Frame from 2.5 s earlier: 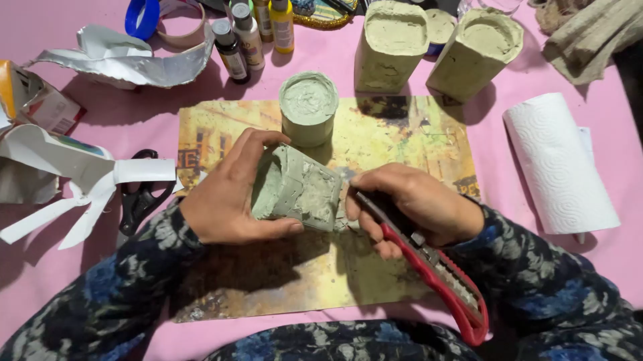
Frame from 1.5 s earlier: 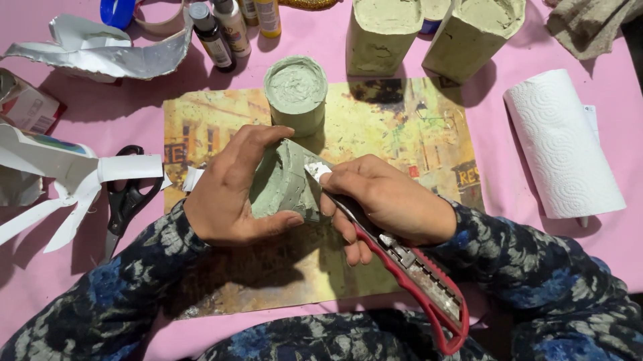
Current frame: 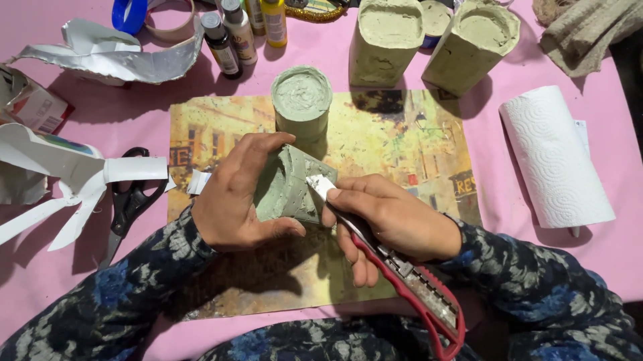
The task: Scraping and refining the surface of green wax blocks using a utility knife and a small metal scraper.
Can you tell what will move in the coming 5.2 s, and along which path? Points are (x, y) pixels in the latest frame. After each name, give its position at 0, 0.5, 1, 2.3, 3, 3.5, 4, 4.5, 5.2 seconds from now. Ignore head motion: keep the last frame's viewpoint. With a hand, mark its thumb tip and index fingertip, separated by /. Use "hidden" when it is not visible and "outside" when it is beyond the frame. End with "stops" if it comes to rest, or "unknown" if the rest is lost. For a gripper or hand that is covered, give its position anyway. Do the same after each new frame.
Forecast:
red utility knife: (400, 266) (404, 265) (404, 265) (410, 268) (396, 258) (370, 276) (390, 270) (401, 263) (408, 260)
left hand: (303, 232)/(273, 129) (306, 233)/(289, 133) (308, 233)/(289, 134) (307, 235)/(279, 130) (311, 235)/(290, 135) stops
right hand: (337, 193)/(330, 223) (338, 191)/(335, 223) (335, 192)/(333, 221) (340, 192)/(345, 221) (334, 181)/(332, 211) (323, 188)/(321, 217) (331, 190)/(333, 219) (338, 188)/(336, 215) (335, 185)/(334, 215)

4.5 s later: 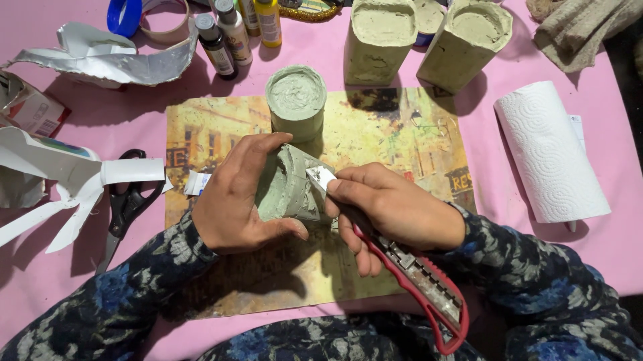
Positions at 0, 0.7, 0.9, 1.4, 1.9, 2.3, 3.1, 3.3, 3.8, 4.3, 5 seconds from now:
red utility knife: (398, 259) (404, 255) (373, 277) (401, 257) (391, 266) (362, 284) (395, 278) (402, 274) (397, 275) (403, 286) (399, 289)
right hand: (334, 185)/(333, 212) (331, 182)/(331, 213) (320, 191)/(317, 219) (332, 183)/(333, 211) (323, 186)/(323, 216) (316, 196)/(318, 226) (321, 202)/(328, 232) (326, 199)/(332, 229) (324, 202)/(327, 231) (327, 214)/(334, 243) (323, 214)/(332, 245)

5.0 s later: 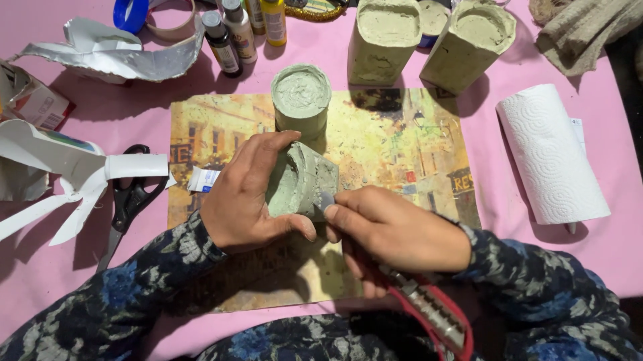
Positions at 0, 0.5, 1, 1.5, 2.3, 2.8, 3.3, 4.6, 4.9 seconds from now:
square green wax block: (300, 183) (302, 181) (292, 181) (287, 183) (288, 182) (290, 182) (289, 184) stops
red utility knife: (405, 285) (411, 287) (328, 207) (308, 210) (308, 213) (319, 215) (342, 195) (406, 251) (410, 244)
left hand: (316, 238)/(295, 133) (317, 239)/(294, 133) (299, 227)/(288, 134) (292, 228)/(291, 136) (291, 228)/(290, 136) (292, 227)/(291, 135) (289, 223)/(288, 134) (301, 232)/(300, 141) (300, 230)/(299, 141)
right hand: (331, 211)/(338, 241) (330, 218)/(345, 247) (332, 225)/(353, 223) (317, 228)/(334, 223) (318, 231)/(334, 222) (333, 232)/(347, 220) (351, 210)/(369, 199) (342, 178)/(340, 204) (341, 175)/(342, 202)

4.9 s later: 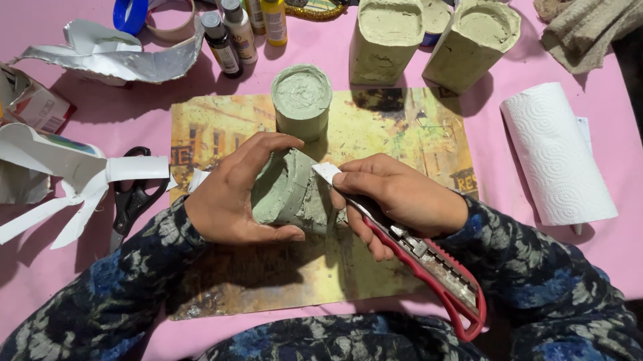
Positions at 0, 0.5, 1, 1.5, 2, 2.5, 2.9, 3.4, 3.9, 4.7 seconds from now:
red utility knife: (412, 249) (407, 252) (411, 259) (409, 261) (404, 268) (379, 296) (408, 269) (434, 253) (398, 251) (403, 252)
right hand: (341, 177)/(342, 205) (339, 180)/(338, 209) (340, 183)/(343, 213) (335, 187)/(338, 215) (331, 191)/(335, 220) (322, 217)/(322, 245) (327, 201)/(336, 231) (350, 196)/(368, 223) (332, 181)/(333, 208) (334, 179)/(336, 207)

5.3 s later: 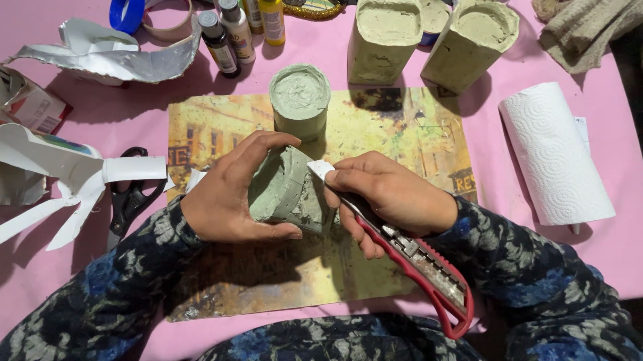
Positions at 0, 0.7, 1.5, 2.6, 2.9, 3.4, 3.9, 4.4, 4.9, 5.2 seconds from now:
red utility knife: (404, 247) (382, 273) (354, 156) (392, 176) (392, 176) (393, 180) (394, 179) (394, 186) stops
left hand: (297, 233)/(295, 140) (308, 231)/(297, 140) (268, 220)/(278, 136) (275, 231)/(286, 139) stops
right hand: (334, 175)/(336, 205) (328, 185)/(325, 215) (345, 166)/(348, 154) (329, 178)/(331, 172) (331, 174)/(332, 169) (329, 177)/(333, 172) (328, 180)/(333, 171) (328, 182)/(332, 173) (335, 176)/(336, 172) (330, 178)/(333, 172)

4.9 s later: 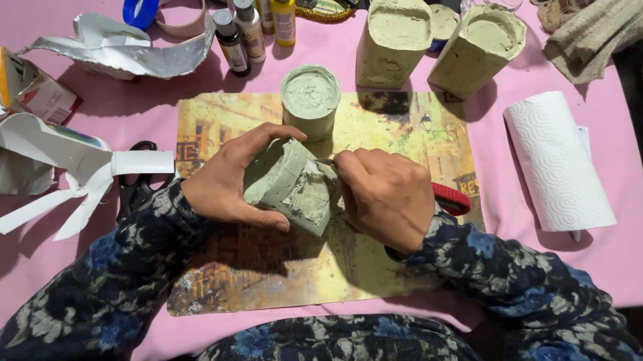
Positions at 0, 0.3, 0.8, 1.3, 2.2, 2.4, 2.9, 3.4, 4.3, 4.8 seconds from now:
red utility knife: (405, 187) (404, 187) (402, 184) (403, 171) (399, 161) (406, 168) (403, 163) (398, 172) (439, 172) (422, 173)
right hand: (347, 174)/(348, 170) (342, 175)/(345, 170) (339, 176)/(342, 165) (333, 168)/(348, 165) (347, 172)/(353, 166) (346, 178)/(353, 170) (341, 172)/(353, 166) (338, 183)/(341, 167) (371, 217)/(358, 211) (367, 215)/(379, 169)

